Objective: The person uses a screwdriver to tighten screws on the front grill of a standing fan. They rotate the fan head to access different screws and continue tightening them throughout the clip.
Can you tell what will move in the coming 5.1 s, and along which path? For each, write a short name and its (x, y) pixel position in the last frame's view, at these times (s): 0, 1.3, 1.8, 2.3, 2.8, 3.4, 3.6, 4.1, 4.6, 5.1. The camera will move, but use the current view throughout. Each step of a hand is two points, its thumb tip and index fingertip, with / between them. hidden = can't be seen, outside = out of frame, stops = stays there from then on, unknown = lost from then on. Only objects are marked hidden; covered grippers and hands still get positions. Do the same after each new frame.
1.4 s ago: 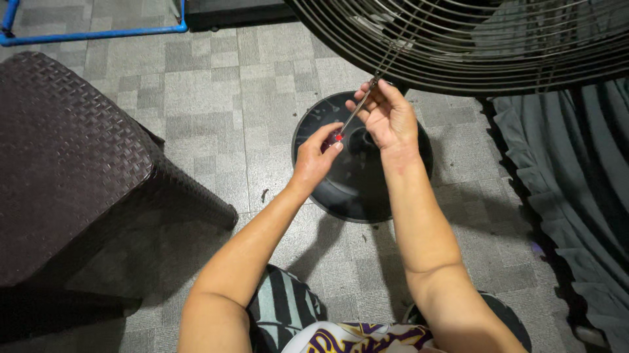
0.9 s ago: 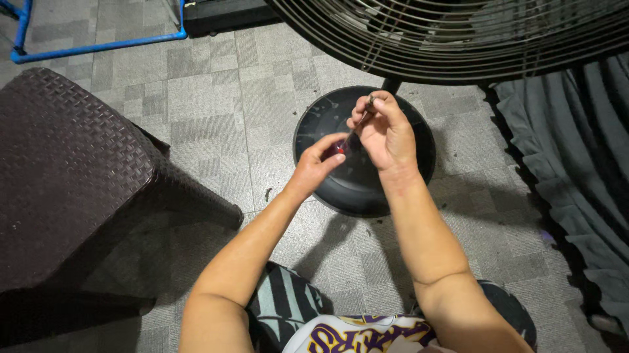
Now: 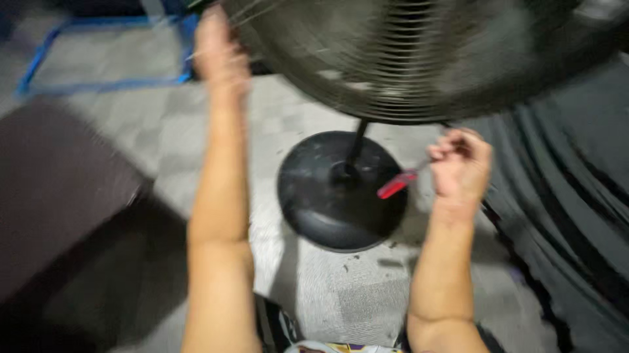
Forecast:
red-handled screwdriver: (408, 177) (506, 107) (519, 108) (520, 122) (521, 119) (518, 119) (517, 119) (511, 121) (504, 121) (509, 122)
black standing fan with round wire grill: (403, 34) outside outside outside outside outside outside outside outside outside
left hand: (212, 17)/(216, 8) (236, 20)/(237, 27) (231, 19)/(218, 13) unknown
right hand: (470, 134)/(465, 134) (577, 50)/(572, 55) (582, 50)/(580, 54) (575, 58)/(575, 56) (589, 51)/(582, 53) (591, 51)/(585, 50) (591, 53)/(586, 52) (583, 56)/(576, 57) (579, 60)/(576, 57) (574, 62)/(573, 59)

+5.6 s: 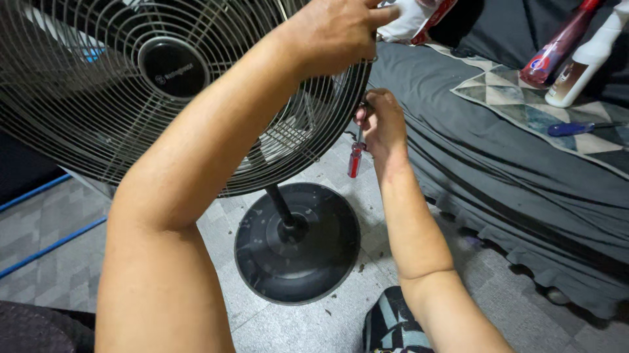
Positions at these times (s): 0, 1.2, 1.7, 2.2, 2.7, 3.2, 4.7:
red-handled screwdriver: (357, 148) (350, 159) (346, 156) (342, 151) (344, 155) (305, 176) (378, 60)
black standing fan with round wire grill: (173, 69) (182, 58) (182, 58) (182, 58) (182, 58) (182, 58) (255, 60)
left hand: (363, 61)/(374, 55) (347, 176)/(351, 157) (341, 173)/(343, 156) (336, 165)/(337, 152) (341, 170)/(337, 157) (314, 164)/(311, 154) (363, 49)/(368, 40)
right hand: (375, 95)/(373, 94) (373, 119)/(369, 112) (375, 118)/(369, 112) (377, 115)/(375, 110) (380, 112)/(380, 107) (380, 83)/(385, 79) (378, 76)/(382, 68)

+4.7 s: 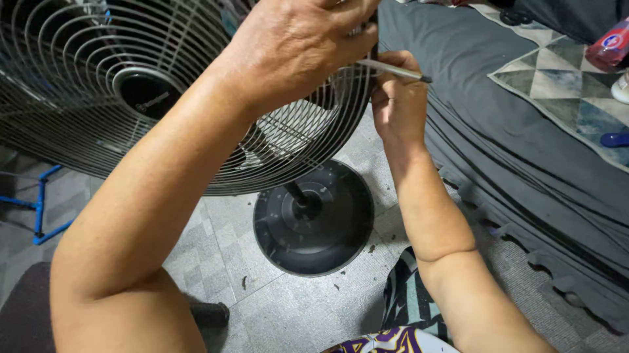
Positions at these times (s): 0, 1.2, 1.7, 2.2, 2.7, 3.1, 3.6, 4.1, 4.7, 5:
red-handled screwdriver: (369, 64) hidden hidden (405, 66) (295, 191) (303, 198) (239, 203) (272, 190) (265, 189) (266, 193)
black standing fan with round wire grill: (152, 96) (152, 94) (143, 93) (129, 116) (122, 99) (115, 115) (168, 147) (156, 71) (143, 64) (134, 76)
right hand: (380, 71)/(384, 60) (387, 53)/(394, 46) (386, 55)/(390, 44) (391, 60)/(399, 46) (404, 59)/(409, 49) (405, 71)/(412, 59) (418, 63)/(427, 51) (415, 73)/(422, 60) (417, 85)/(420, 78) (413, 104)/(419, 99)

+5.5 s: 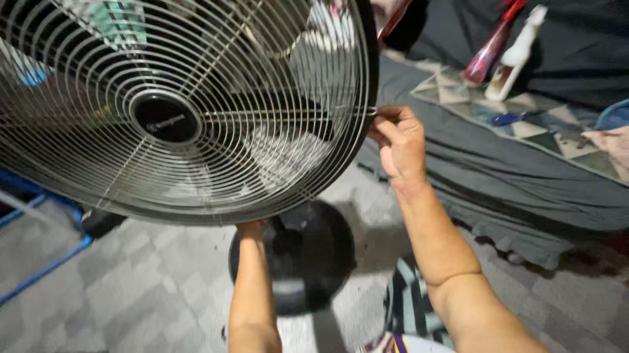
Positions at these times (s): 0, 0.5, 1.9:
red-handled screwdriver: (250, 231) (244, 260) (313, 159)
black standing fan with round wire grill: (165, 119) (168, 128) (156, 136)
left hand: (241, 189)/(249, 195) (234, 237)/(232, 237) (284, 153)/(303, 127)

